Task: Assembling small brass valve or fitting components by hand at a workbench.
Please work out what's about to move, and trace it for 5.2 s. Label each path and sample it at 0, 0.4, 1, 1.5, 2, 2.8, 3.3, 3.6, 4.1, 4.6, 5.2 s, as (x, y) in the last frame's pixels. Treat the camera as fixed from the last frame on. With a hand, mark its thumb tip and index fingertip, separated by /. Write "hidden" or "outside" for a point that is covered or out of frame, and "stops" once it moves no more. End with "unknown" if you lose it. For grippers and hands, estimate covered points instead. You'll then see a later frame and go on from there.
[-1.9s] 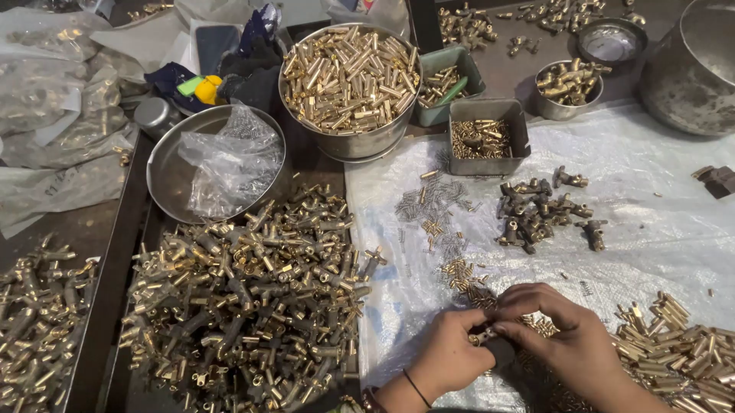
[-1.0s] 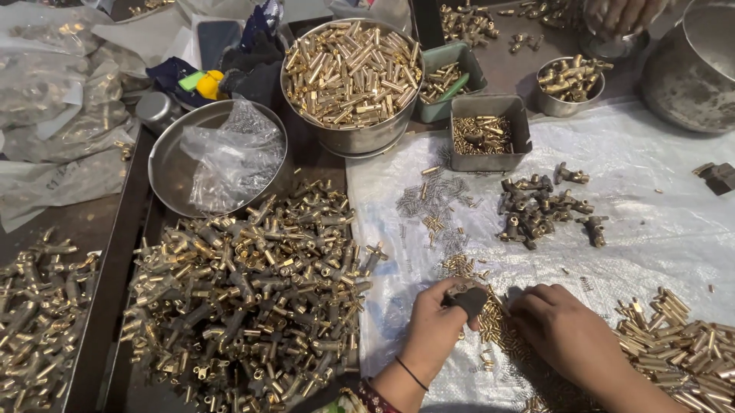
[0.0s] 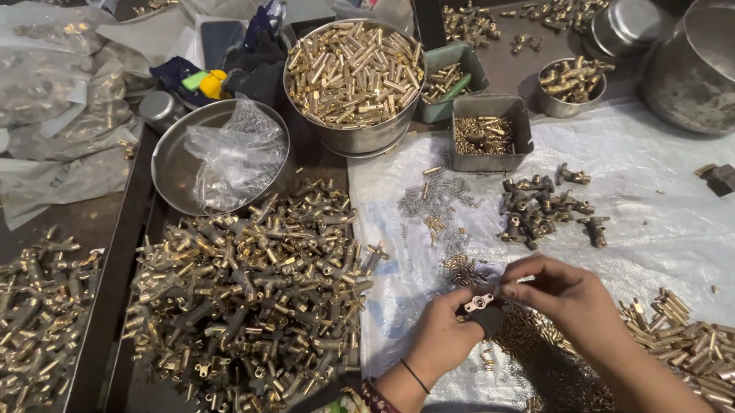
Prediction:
brass valve bodies bunch: (479, 303) (493, 315) (477, 328) (455, 316) (453, 318) (457, 319) (203, 278) hidden hidden hidden hidden
dark brass valve body: (596, 229) (596, 229) (596, 229) (596, 229) (596, 229) (591, 227) (566, 237) (585, 234) (542, 263) (451, 277) (445, 273)
small heap of dark valve bodies: (540, 208) (540, 208) (540, 208) (540, 208) (540, 208) (540, 208) (540, 208) (540, 208) (540, 208) (537, 202) (530, 246)
left hand: (494, 316)/(495, 299) (495, 333)/(498, 310) (490, 309)/(500, 323) (457, 283)/(474, 300) (452, 277)/(462, 297) (448, 273)/(473, 306) (227, 250)/(216, 237) (223, 282)/(179, 237) (510, 326)/(497, 278) (471, 290)/(454, 257) (460, 290)/(457, 270)
right hand: (513, 291)/(506, 282) (515, 293)/(509, 286) (502, 326)/(491, 306) (491, 266)/(493, 254) (475, 309)/(473, 294) (578, 243)/(583, 223) (558, 257)/(563, 244) (579, 250)/(587, 233) (557, 268)/(554, 248) (550, 170)/(559, 155) (599, 221)/(589, 203)

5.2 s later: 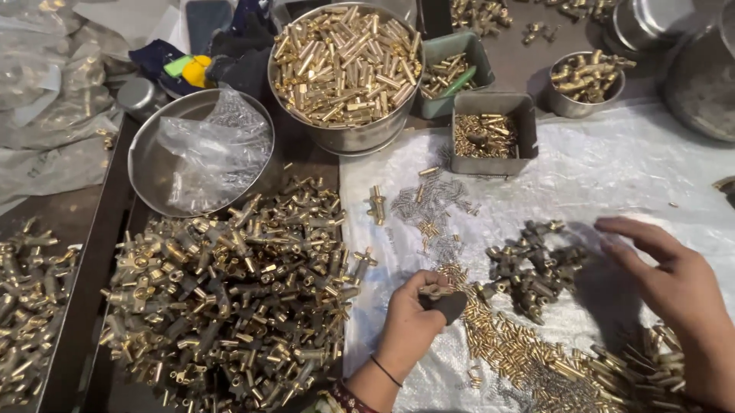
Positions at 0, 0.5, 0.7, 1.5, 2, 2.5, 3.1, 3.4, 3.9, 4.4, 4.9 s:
dark brass valve body: (435, 291) (471, 360) (464, 371) (466, 342) (466, 351) (449, 328) (472, 358) (477, 358) (482, 346) (496, 363) (465, 343)
dark brass valve body: hidden (568, 267) (550, 289) (509, 314) (483, 329) (470, 309) hidden hidden hidden hidden hidden
left hand: (450, 308)/(448, 287) (479, 360)/(507, 338) (487, 362)/(489, 300) (479, 334)/(484, 309) (477, 356)/(481, 320) (490, 335)/(494, 319) (508, 367)/(505, 330) (506, 369)/(501, 343) (498, 358)/(507, 342) (508, 378)/(507, 359) (475, 306)/(490, 332)
right hand: (602, 246)/(593, 224) (572, 287)/(566, 267) (561, 304)/(566, 280) (521, 332)/(517, 307) (507, 342)/(503, 325) (519, 341)/(518, 318) (502, 355)/(495, 338) (540, 358)/(526, 325) (668, 319)/(682, 312) (530, 345)/(524, 333) (514, 374)/(506, 355)

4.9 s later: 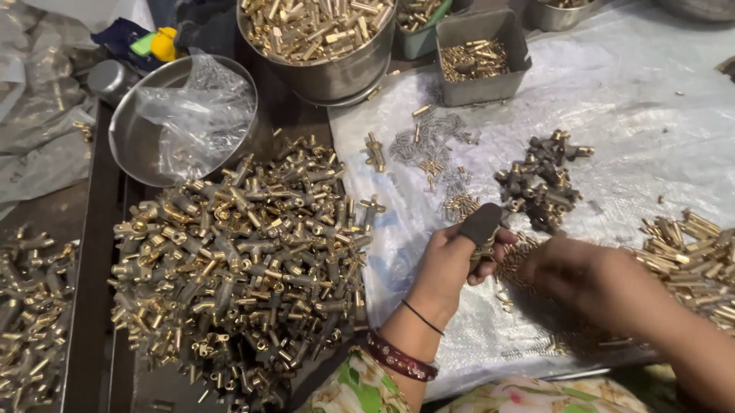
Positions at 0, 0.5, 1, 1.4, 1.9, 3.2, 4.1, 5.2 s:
dark brass valve body: (483, 249) (478, 252) (491, 266) (501, 264) (472, 244) (484, 246) (468, 254) (480, 265)
left hand: (488, 219)/(508, 243) (479, 213)/(503, 248) (487, 223)/(496, 253) (497, 229)/(512, 256) (449, 209)/(482, 228) (496, 245)/(501, 234) (457, 221)/(469, 218) (480, 227)/(498, 244)
right hand: (540, 285)/(528, 270) (540, 249)/(534, 231) (516, 265)/(514, 248) (530, 257)/(537, 248) (646, 217)/(655, 206) (519, 262)/(513, 223) (492, 258)/(487, 241) (558, 220)/(548, 195)

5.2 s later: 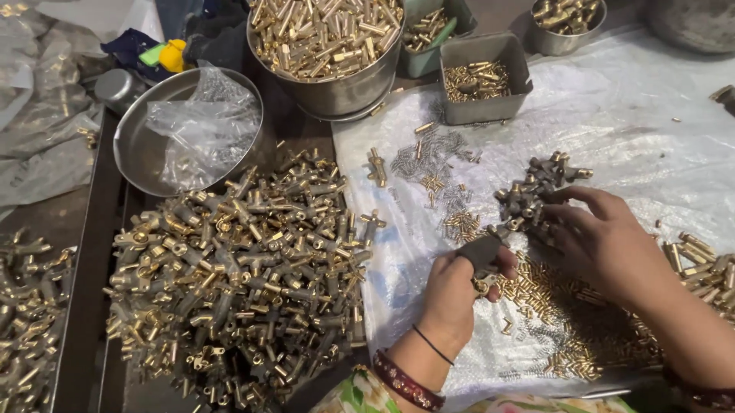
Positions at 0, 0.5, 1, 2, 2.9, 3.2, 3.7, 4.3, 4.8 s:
dark brass valve body: (542, 229) (527, 232) (515, 246) (507, 249) (518, 287) (492, 259) (511, 278) (564, 356) (512, 293)
dark brass valve body: hidden hidden hidden (568, 251) (579, 248) stops
left hand: (485, 240)/(503, 258) (499, 260)/(497, 227) (490, 263)/(501, 230) (515, 265)/(510, 235) (532, 304)/(530, 288) (502, 282)/(513, 257) (532, 291)/(534, 278) (564, 378)/(582, 371) (524, 307)/(531, 289)
right hand: (561, 235)/(552, 210) (548, 244)/(546, 215) (527, 268)/(524, 234) (582, 280)/(578, 261) (547, 289)/(539, 270) (674, 234)/(690, 236) (652, 244)/(642, 231) (527, 269)/(500, 241) (562, 260)/(549, 248)

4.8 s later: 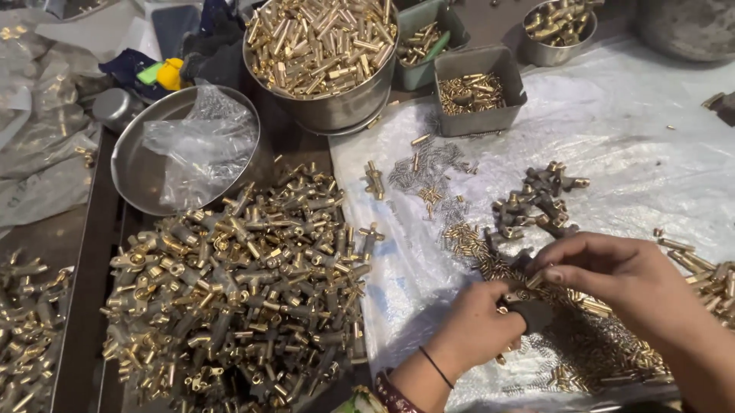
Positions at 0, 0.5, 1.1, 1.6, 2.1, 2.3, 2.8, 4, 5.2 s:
dark brass valve body: (511, 304) (513, 316) (473, 288) (480, 294) (484, 301) (490, 297) (467, 300) (157, 228) hidden
dark brass valve body: hidden hidden hidden hidden hidden hidden hidden (553, 217) (491, 270)
left hand: (523, 318)/(530, 299) (531, 305)/(540, 305) (465, 237)/(493, 271) (477, 253)/(495, 268) (487, 260)/(499, 268) (487, 250)/(499, 272) (476, 253)/(489, 246) (181, 248)/(151, 202) (512, 281)/(514, 271)
right hand: (560, 270)/(547, 258) (545, 306)/(541, 284) (533, 358)/(514, 339) (512, 293)/(507, 271) (513, 299)/(514, 274) (535, 280)/(535, 267) (530, 252)/(508, 222) (558, 235)/(555, 211) (665, 252)/(671, 243)

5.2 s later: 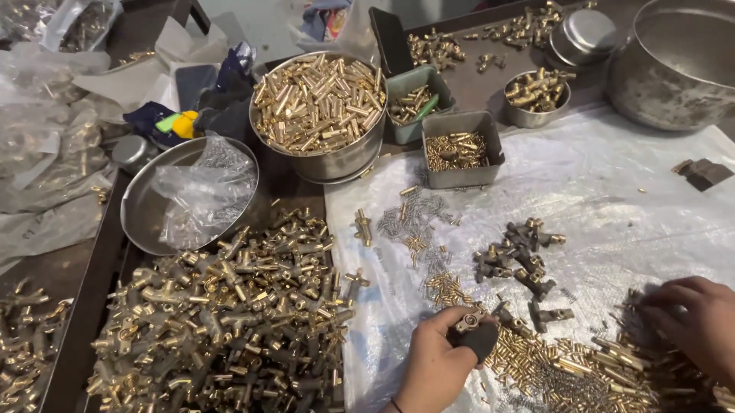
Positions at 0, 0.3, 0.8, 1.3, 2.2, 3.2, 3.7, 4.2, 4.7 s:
dark brass valve body: (470, 322) (475, 329) (486, 338) (496, 346) (454, 343) (464, 353) (458, 344) (419, 304) (431, 307)
dark brass valve body: (549, 315) (549, 315) (549, 315) (549, 315) (549, 315) (549, 315) (517, 322) (446, 310) (442, 305)
left hand: (490, 336)/(492, 324) (486, 352)/(496, 330) (489, 363)/(491, 335) (493, 373)/(504, 349) (456, 308)/(473, 336) (451, 323)/(468, 329) (457, 307)/(467, 343) (444, 305)/(457, 299) (458, 317)/(458, 302)
right hand: (647, 305)/(653, 297) (653, 303)/(659, 295) (526, 315)/(516, 309) (526, 319)/(515, 310) (514, 311)/(501, 289) (476, 354)/(471, 330) (532, 354)/(529, 325) (503, 345)/(493, 321) (513, 334)/(521, 317)

